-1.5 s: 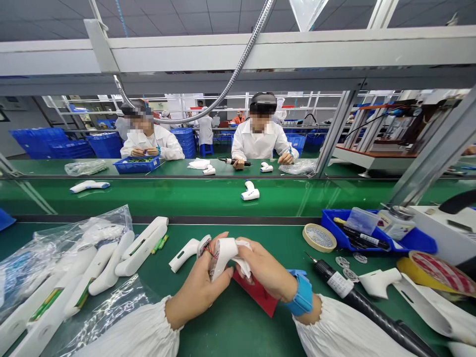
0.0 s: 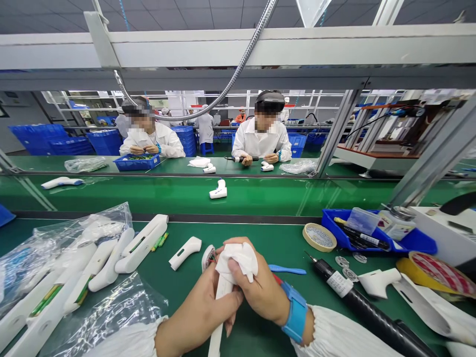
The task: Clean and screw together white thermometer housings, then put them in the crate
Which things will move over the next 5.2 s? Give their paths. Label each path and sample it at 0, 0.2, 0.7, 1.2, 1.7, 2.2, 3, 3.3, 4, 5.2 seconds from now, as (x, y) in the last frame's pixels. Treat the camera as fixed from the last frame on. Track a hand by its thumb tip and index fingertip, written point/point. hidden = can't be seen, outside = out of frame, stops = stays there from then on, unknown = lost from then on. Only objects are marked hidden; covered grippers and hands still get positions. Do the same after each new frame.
white thermometer housing: (224, 290) (228, 289) (235, 275) (222, 261) (225, 268) (224, 275) (226, 266) (227, 265) (229, 268) (222, 282)
white thermometer face panel: (208, 258) (208, 265) (206, 261) (196, 252) (194, 258) (202, 262) (206, 253) stops
white cleaning cloth: (239, 259) (242, 258) (248, 240) (244, 250) (244, 255) (240, 275) (245, 253) (246, 251) (248, 259) (249, 251)
left hand: (248, 288)/(241, 272) (246, 288)/(244, 263) (230, 280)/(239, 272) (225, 267)/(225, 263) (219, 270)/(225, 266) (227, 275)/(228, 281) (232, 277)/(239, 271) (232, 277)/(237, 271) (234, 276)/(239, 279) (240, 286)/(238, 275)
right hand: (230, 257)/(221, 246) (236, 248)/(225, 255) (243, 228)/(236, 227) (234, 243)/(222, 234) (232, 250)/(234, 256) (229, 267)/(224, 255) (234, 240)/(221, 245) (238, 234)/(223, 240) (237, 237)/(224, 250) (243, 227)/(227, 237)

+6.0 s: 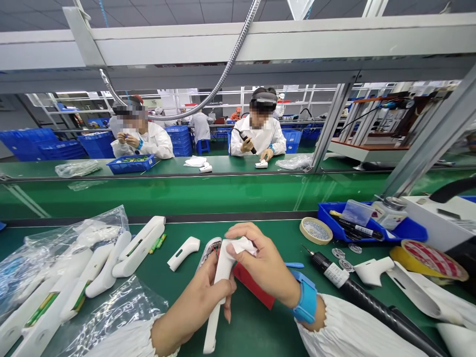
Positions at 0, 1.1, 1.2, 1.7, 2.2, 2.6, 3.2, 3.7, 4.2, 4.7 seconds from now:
white thermometer housing: (221, 281) (232, 273) (233, 272) (228, 276) (222, 277) (232, 270) (226, 263) stops
white thermometer face panel: (209, 252) (198, 263) (199, 263) (206, 259) (212, 254) (204, 254) (206, 247) (201, 247) (201, 246) (204, 250)
white cleaning cloth: (242, 247) (243, 249) (242, 248) (244, 259) (240, 275) (242, 246) (245, 247) (244, 245) (244, 250) (251, 257)
left hand: (237, 278)/(235, 257) (222, 278)/(228, 269) (221, 277)/(228, 268) (225, 282)/(231, 278) (230, 283)/(235, 279) (224, 277)/(235, 267) (233, 271)/(237, 252) (230, 265)/(236, 258) (229, 266)/(236, 262) (228, 274)/(230, 270)
right hand: (231, 242)/(229, 237) (232, 247)/(224, 256) (232, 246)/(224, 257) (234, 255)/(225, 243) (228, 278)/(224, 244) (227, 252)/(219, 258) (232, 243)/(220, 246) (230, 243)/(221, 243) (230, 243)/(220, 242) (240, 244)/(220, 243)

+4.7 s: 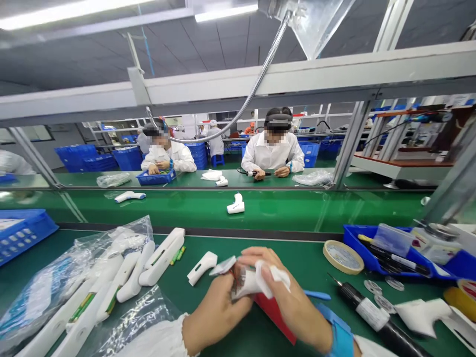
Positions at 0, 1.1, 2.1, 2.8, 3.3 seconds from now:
white thermometer housing: (247, 283) (249, 297) (247, 289) (239, 315) (233, 313)
white thermometer face panel: (223, 266) (222, 274) (227, 274) (232, 273) (226, 276)
white cleaning cloth: (272, 278) (267, 288) (266, 273) (272, 264) (272, 261)
left hand: (247, 293)/(249, 289) (260, 321)/(252, 259) (248, 309)/(255, 273) (258, 318)/(258, 306) (246, 303)/(268, 287)
right hand: (261, 263)/(241, 260) (253, 278)/(246, 255) (252, 266)/(245, 267) (260, 251)/(253, 254) (267, 245)/(252, 249)

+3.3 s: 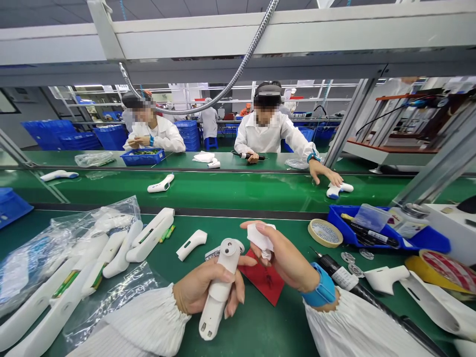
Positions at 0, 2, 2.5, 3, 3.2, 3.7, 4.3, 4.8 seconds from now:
white thermometer housing: (220, 286) hidden hidden (239, 283) (230, 288) (222, 263) (224, 261) (226, 262)
white thermometer face panel: (213, 253) hidden hidden hidden (274, 279) (250, 264) (239, 264) (236, 266)
white cleaning cloth: (260, 238) (409, 221) outside (435, 295) hidden hidden hidden hidden
right hand: (257, 223)/(241, 227) (412, 218)/(411, 214) outside (407, 278)/(384, 265) (274, 315)/(255, 243) (242, 249)/(238, 247) (234, 256)/(227, 242) (231, 262)/(230, 246)

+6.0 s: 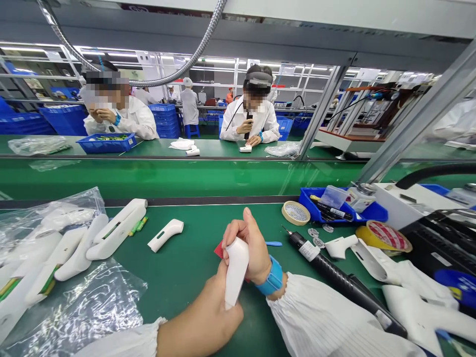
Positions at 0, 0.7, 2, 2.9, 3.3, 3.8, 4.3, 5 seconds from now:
white thermometer housing: (235, 271) (231, 264) (231, 250) (235, 260) (234, 262) (236, 269) (231, 257) (216, 255)
red square card: (220, 250) (220, 250) (220, 250) (220, 250) (220, 250) (220, 250) (220, 250) (253, 227)
blue plastic pry tool: (274, 243) (274, 243) (274, 243) (274, 243) (274, 243) (274, 243) (274, 232) (275, 220)
left hand: (234, 301)/(242, 271) (242, 280)/(237, 249) (223, 263)/(229, 244) (225, 272)/(233, 261) (226, 273)/(232, 270) (221, 278)/(229, 274) (238, 271)/(234, 277) (228, 251)/(230, 257)
right hand: (247, 208)/(232, 241) (232, 209)/(225, 225) (252, 215)/(237, 226) (263, 222)/(243, 227) (251, 240)/(243, 227) (254, 249)/(242, 251) (266, 224)/(248, 224) (270, 240)/(267, 224)

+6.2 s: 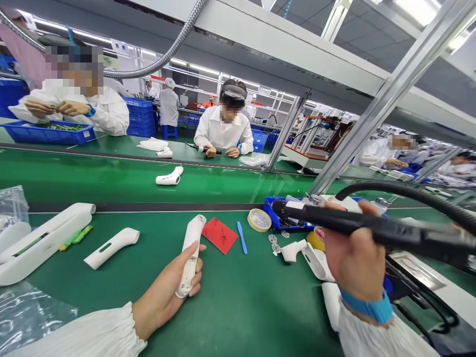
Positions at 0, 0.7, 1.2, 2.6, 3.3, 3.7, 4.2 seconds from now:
white thermometer housing: (190, 255) (183, 258) (180, 258) (190, 267) (190, 271) (190, 269) (189, 267)
black electric screwdriver: (364, 228) (277, 197) (286, 203) (241, 257) (234, 257) (238, 253) (301, 203)
left hand: (199, 245)/(203, 247) (199, 248)/(194, 265) (201, 254)/(197, 254) (190, 245)/(201, 267) (191, 247)/(200, 272) (194, 247)/(199, 271) (206, 257)/(198, 275)
right hand: (348, 227)/(343, 208) (271, 187)/(277, 186) (283, 194)/(285, 191) (262, 251)/(255, 234) (247, 255)/(245, 245) (248, 253)/(246, 240) (292, 193)/(300, 191)

